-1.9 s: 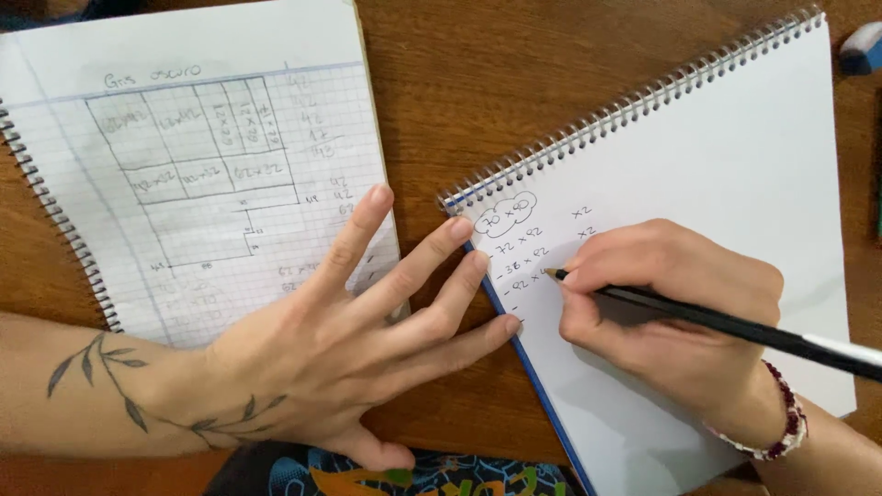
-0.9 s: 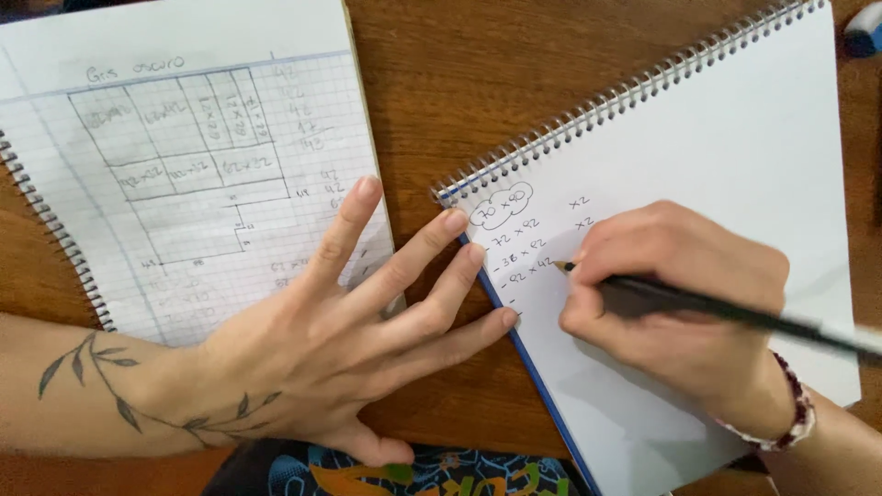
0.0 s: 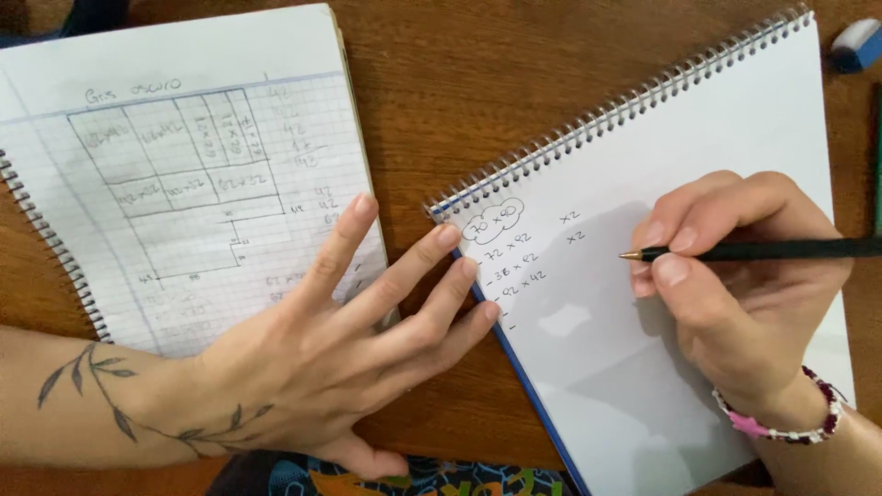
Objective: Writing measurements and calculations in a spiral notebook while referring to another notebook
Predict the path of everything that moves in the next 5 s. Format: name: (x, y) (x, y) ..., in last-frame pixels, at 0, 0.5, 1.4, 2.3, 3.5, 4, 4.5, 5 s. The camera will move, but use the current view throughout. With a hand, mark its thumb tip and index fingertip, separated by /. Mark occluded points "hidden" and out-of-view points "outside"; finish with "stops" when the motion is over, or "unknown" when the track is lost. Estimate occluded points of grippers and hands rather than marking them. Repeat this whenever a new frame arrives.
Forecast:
black pen with white cap: (792, 249) (810, 256) (804, 259) (794, 265) (699, 387) (704, 368) (709, 371) (715, 360)
right hand: (655, 250)/(686, 248) (650, 254)/(676, 254) (644, 255)/(672, 253) (637, 255)/(665, 259) (537, 312)/(530, 335) (538, 326)/(533, 329) (550, 306)/(547, 320) (557, 292)/(556, 316)

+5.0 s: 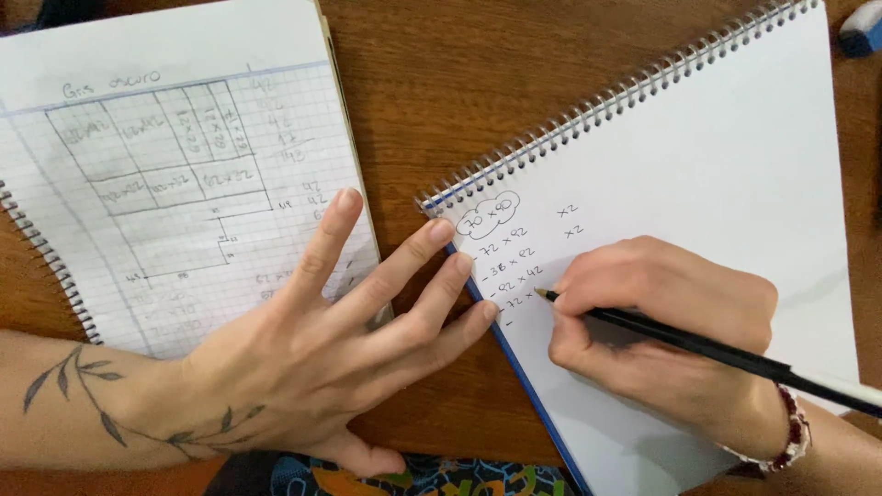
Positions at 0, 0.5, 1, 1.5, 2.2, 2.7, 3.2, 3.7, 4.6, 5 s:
black pen with white cap: (724, 354) (734, 336) (732, 344) (780, 301) (757, 310) (759, 309) (771, 296) (699, 357) (770, 278) (760, 286)
right hand: (558, 284)/(557, 309) (569, 287)/(572, 303) (569, 291)/(569, 307) (619, 275)/(642, 275) (615, 264)/(616, 283) (613, 256)/(621, 270) (620, 260)/(636, 268) (560, 333)/(559, 321) (623, 263)/(658, 248) (613, 252)/(623, 255)

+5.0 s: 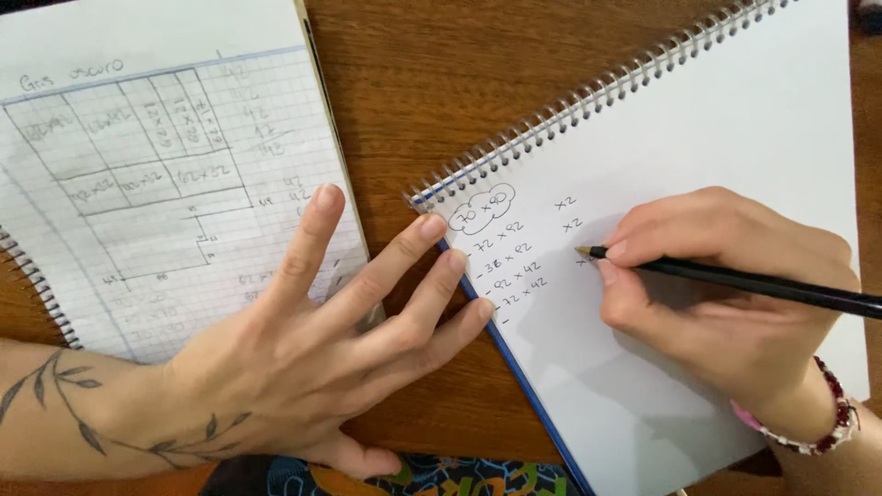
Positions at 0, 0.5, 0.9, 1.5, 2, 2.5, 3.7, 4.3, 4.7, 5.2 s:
black pen with white cap: (765, 285) (763, 298) (771, 286) (760, 352) (695, 391) (702, 378) (720, 357) (719, 355) (720, 357) (715, 346)
right hand: (608, 248)/(618, 252) (610, 243)/(609, 258) (615, 241)/(628, 246) (588, 334)/(605, 328) (536, 327)/(533, 337) (543, 309)/(544, 334) (571, 294)/(571, 320) (569, 300)/(570, 313) (567, 305)/(571, 321) (561, 305)/(571, 303)

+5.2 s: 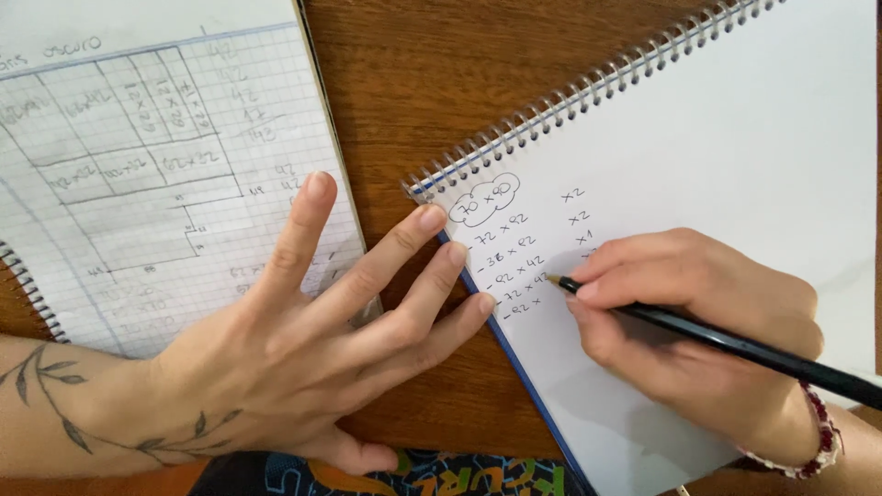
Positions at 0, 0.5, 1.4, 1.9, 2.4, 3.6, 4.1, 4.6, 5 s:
black pen with white cap: (737, 346) (738, 346) (745, 349) (747, 351) (752, 363) (789, 322) (832, 295) (828, 301) (827, 303)
right hand: (571, 299)/(582, 298) (571, 296)/(582, 295) (572, 299)/(581, 296) (573, 297)/(582, 300) (574, 305)/(573, 314) (615, 307)/(637, 303) (691, 274)/(747, 284) (672, 271)/(722, 285) (670, 272)/(720, 286)

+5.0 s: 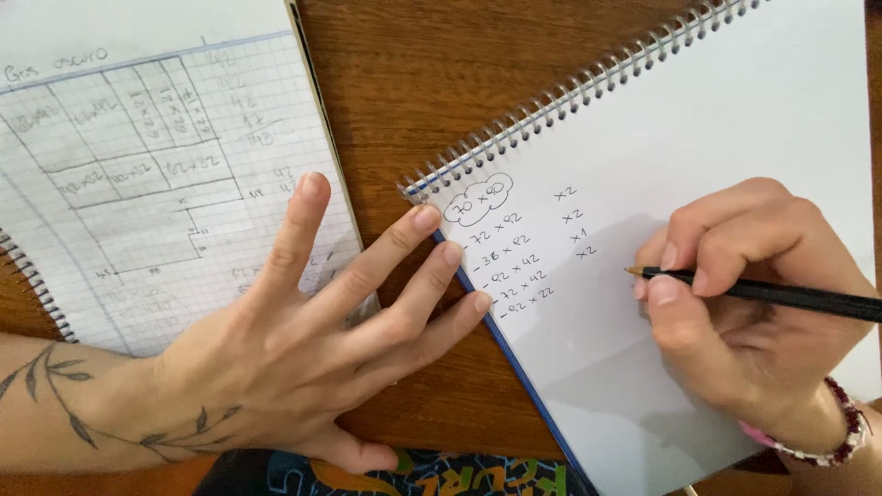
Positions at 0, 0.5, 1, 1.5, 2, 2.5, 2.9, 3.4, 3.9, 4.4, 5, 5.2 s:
black pen with white cap: (810, 299) (812, 303) (795, 311) (784, 324) (783, 323) (779, 335) (790, 313) (788, 312) (783, 336) outside (679, 122) (679, 122)
left hand: (391, 485)/(491, 302) (398, 483)/(487, 302) (398, 485)/(487, 301) (398, 486)/(487, 301) (396, 484)/(487, 301) (395, 484)/(487, 302) (395, 486)/(485, 303) (398, 483)/(489, 301) (398, 483)/(489, 304) outside/(492, 312) outside/(480, 328) outside/(471, 329)
right hand: (658, 270)/(706, 284) (655, 272)/(704, 289) (619, 290)/(635, 280) (613, 282)/(621, 286) (612, 277)/(620, 288) (615, 271)/(614, 296) (620, 276)/(630, 284) (630, 271)/(635, 284) (620, 269)/(622, 294) (778, 186)/(876, 158) outside outside

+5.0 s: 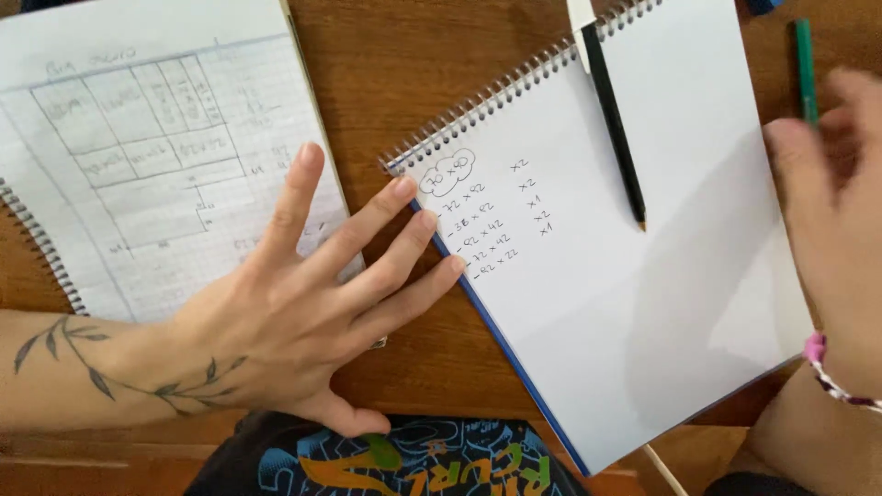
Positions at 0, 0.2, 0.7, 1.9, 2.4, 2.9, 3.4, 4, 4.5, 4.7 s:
black pen with white cap: (606, 99) (606, 99) (606, 99) (606, 99) (633, 99) (747, 46) (771, 35) stops
green pencil: (806, 80) (806, 80) (729, 242) (718, 243) (712, 179) (793, 140) (837, 216) (627, 241) (653, 231) (666, 232)
right hand: (789, 120)/(832, 72) (795, 118)/(810, 77) (676, 247)/(640, 226) (596, 243)/(594, 249) (666, 124)/(655, 110) (767, 93)/(758, 49) (795, 122)/(774, 86) (530, 240)/(538, 232) (548, 234)/(568, 236) (567, 228)/(571, 236)

